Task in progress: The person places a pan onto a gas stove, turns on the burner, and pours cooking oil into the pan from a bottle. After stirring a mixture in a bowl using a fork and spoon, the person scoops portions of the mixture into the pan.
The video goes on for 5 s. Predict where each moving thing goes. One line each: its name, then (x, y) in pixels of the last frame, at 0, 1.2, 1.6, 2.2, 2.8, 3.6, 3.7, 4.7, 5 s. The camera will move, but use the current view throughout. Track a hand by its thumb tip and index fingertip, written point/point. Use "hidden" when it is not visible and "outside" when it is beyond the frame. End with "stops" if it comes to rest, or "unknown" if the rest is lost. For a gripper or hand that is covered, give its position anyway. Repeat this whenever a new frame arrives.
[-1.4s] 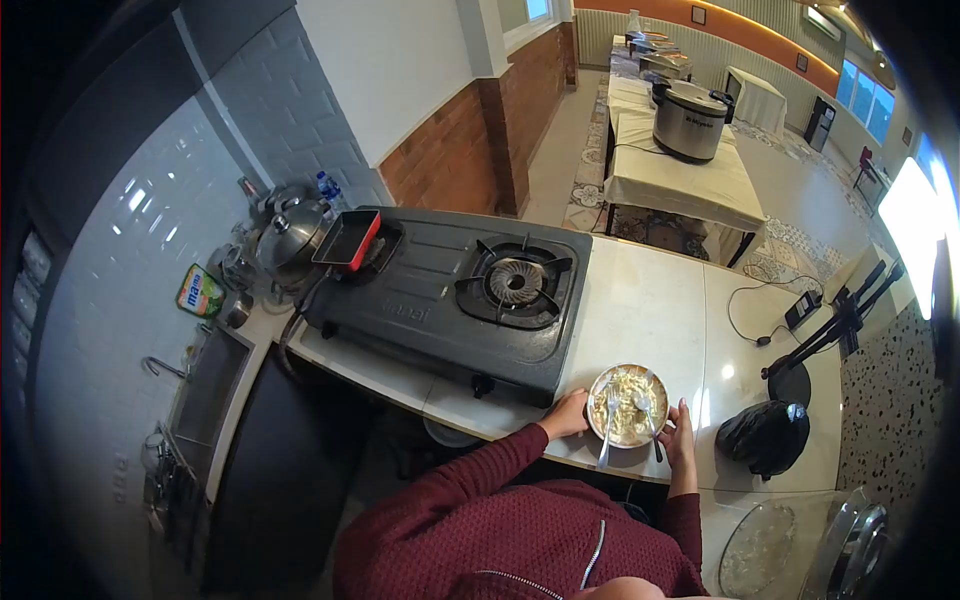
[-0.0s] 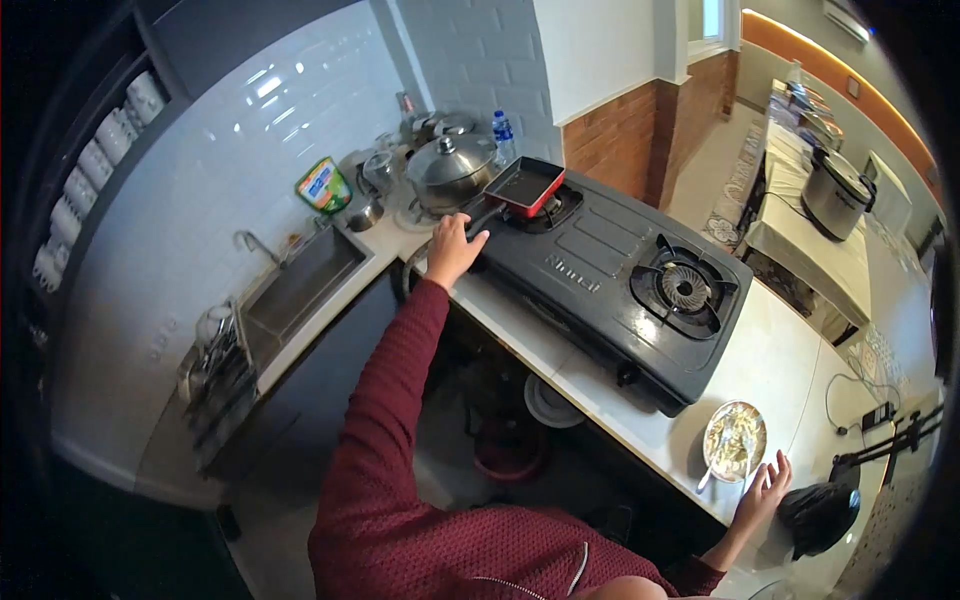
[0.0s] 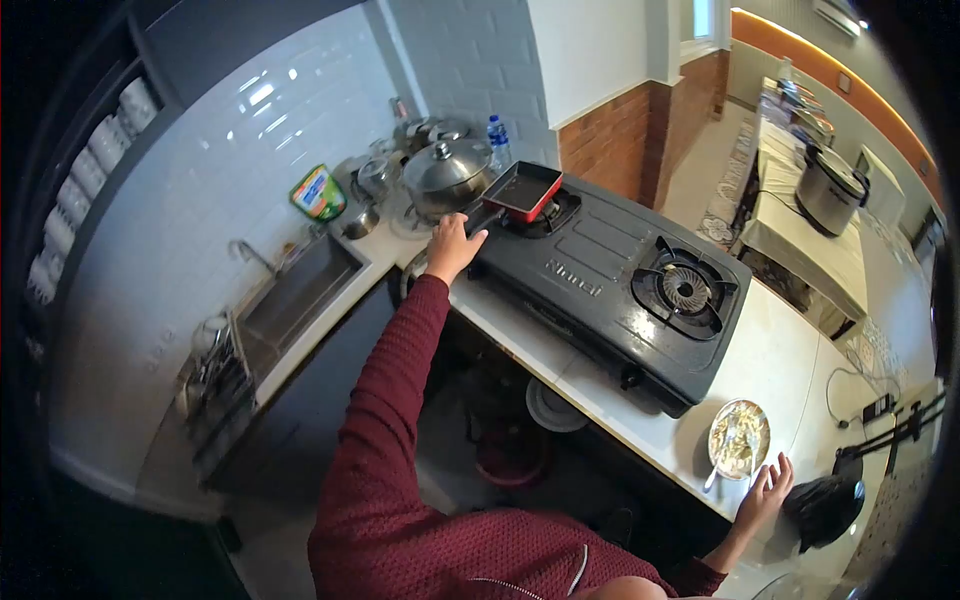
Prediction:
red rectangular frying pan: (523, 190) (421, 269) (397, 346) (355, 377) (367, 324) (409, 294) (406, 286) (523, 188) (528, 189)
left hand: (483, 232)/(463, 221) (409, 355)/(405, 363) (392, 425)/(388, 433) (355, 462)/(357, 465) (336, 406)/(336, 412) (387, 372)/(383, 376) (381, 359)/(377, 363) (478, 219)/(475, 223) (485, 218)/(482, 222)
right hand: (768, 468)/(782, 454) (692, 451)/(706, 428) (599, 424)/(599, 401) (491, 426)/(483, 406) (464, 460)/(466, 441) (524, 419)/(528, 401) (518, 413)/(522, 395) (472, 419)/(484, 403) (470, 421)/(482, 406)

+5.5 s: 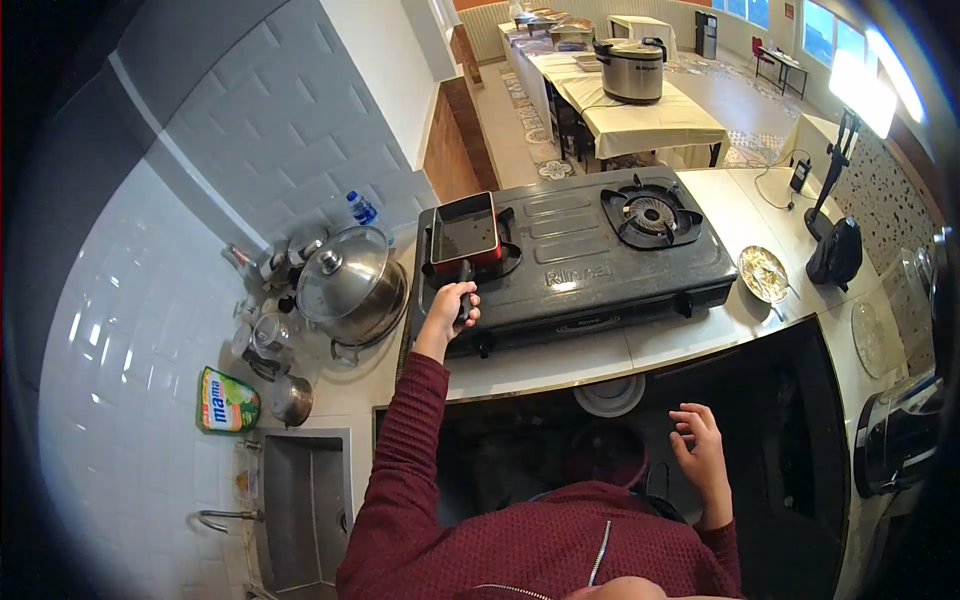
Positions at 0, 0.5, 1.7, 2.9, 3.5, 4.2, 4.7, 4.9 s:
left hand: (471, 282)/(472, 289) (434, 282)/(460, 300) (488, 343)/(482, 359) (474, 338)/(486, 351) (480, 344)/(472, 353) (471, 335)/(485, 354) (469, 338)/(484, 351) (477, 339)/(488, 354)
right hand: (676, 437)/(675, 417) (685, 440)/(687, 419) (673, 469)/(674, 453) (720, 521)/(727, 503) (726, 524)/(732, 508) stops

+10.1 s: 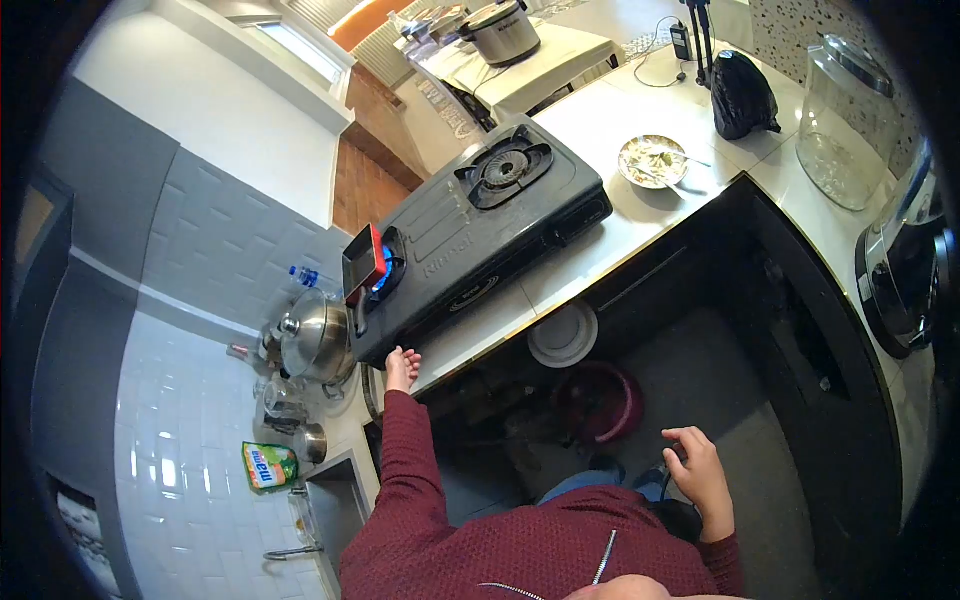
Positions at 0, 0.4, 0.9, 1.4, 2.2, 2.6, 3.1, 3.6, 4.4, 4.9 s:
left hand: (397, 343)/(410, 351) (402, 340)/(411, 352) (405, 340)/(411, 355) (406, 340)/(410, 356) (407, 342)/(409, 358) (407, 343)/(409, 359) (408, 342)/(408, 360) (449, 355)/(447, 377) (683, 314)/(678, 318) (720, 75)/(705, 68)

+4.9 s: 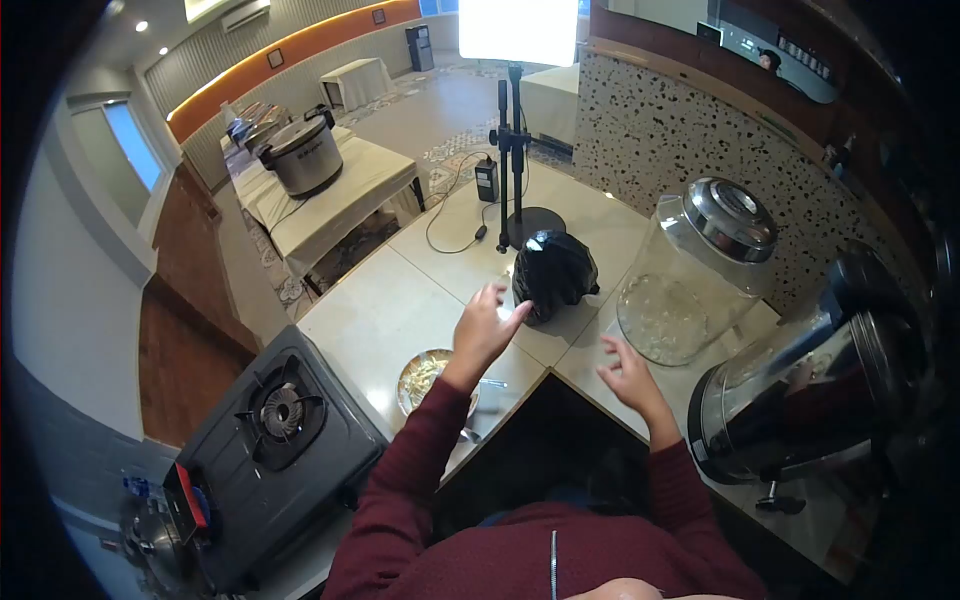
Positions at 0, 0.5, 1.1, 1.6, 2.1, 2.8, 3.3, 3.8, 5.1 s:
black plastic bag: (554, 274) (545, 285) (548, 279) (543, 307) (538, 313) (533, 314) (525, 315) (526, 319) (512, 320)
blue bottle cap: hidden hidden hidden (537, 246) (537, 246) (535, 246) (535, 245) (535, 235) (410, 301)
left hand: (522, 308)/(503, 294) (507, 291)/(508, 290) (525, 285)/(498, 259) (507, 332)/(493, 315) (525, 309)/(515, 304) (498, 304)/(488, 293) (511, 311)/(508, 291) (502, 304)/(501, 291) (515, 217)/(505, 217)
right hand: (599, 369)/(603, 340) (588, 277)/(585, 264) (596, 274)/(609, 252) (568, 290)/(558, 274) (551, 305)/(576, 257) (532, 311)/(565, 261) (542, 317)/(556, 266) (532, 300)/(541, 269) (524, 303)/(541, 275)

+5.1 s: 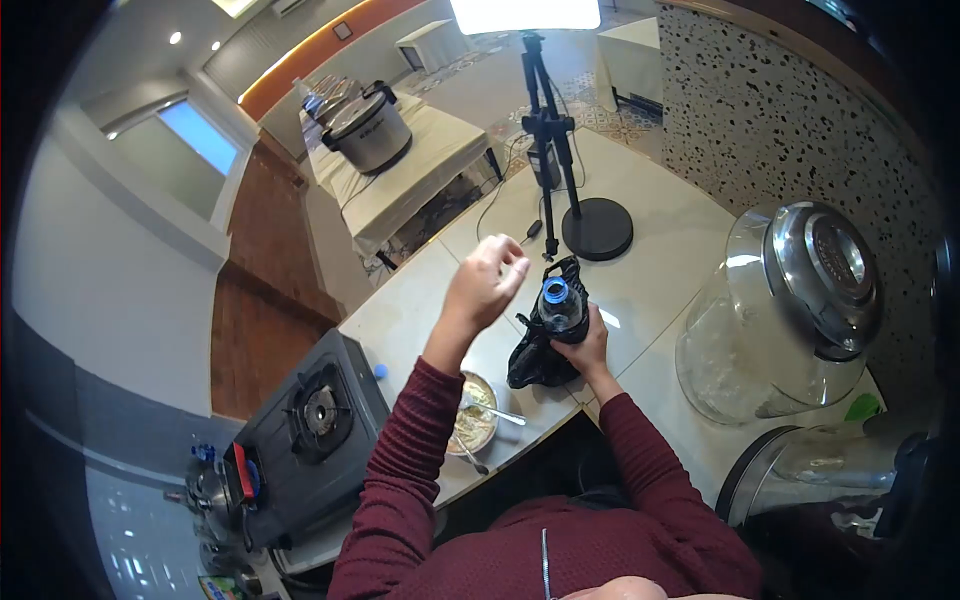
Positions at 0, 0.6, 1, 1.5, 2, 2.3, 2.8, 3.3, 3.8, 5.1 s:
black plastic bag: (546, 348) (594, 360) (496, 454) (431, 598) outside outside outside (224, 524) (223, 497) (223, 492)
clear plastic cooking oil bottle: (564, 316) (618, 322) (508, 406) (428, 589) outside outside outside (221, 521) (222, 497) (226, 496)
left hand: (517, 258)/(509, 256) (426, 455)/(427, 454) (470, 528)/(405, 459) outside/(419, 591) outside outside outside outside outside outside
right hand: (553, 339)/(578, 305) (599, 351)/(622, 310) (535, 421)/(553, 368) outside/(420, 563) outside outside outside (243, 534)/(218, 525) (240, 509)/(216, 496) (240, 502)/(214, 489)

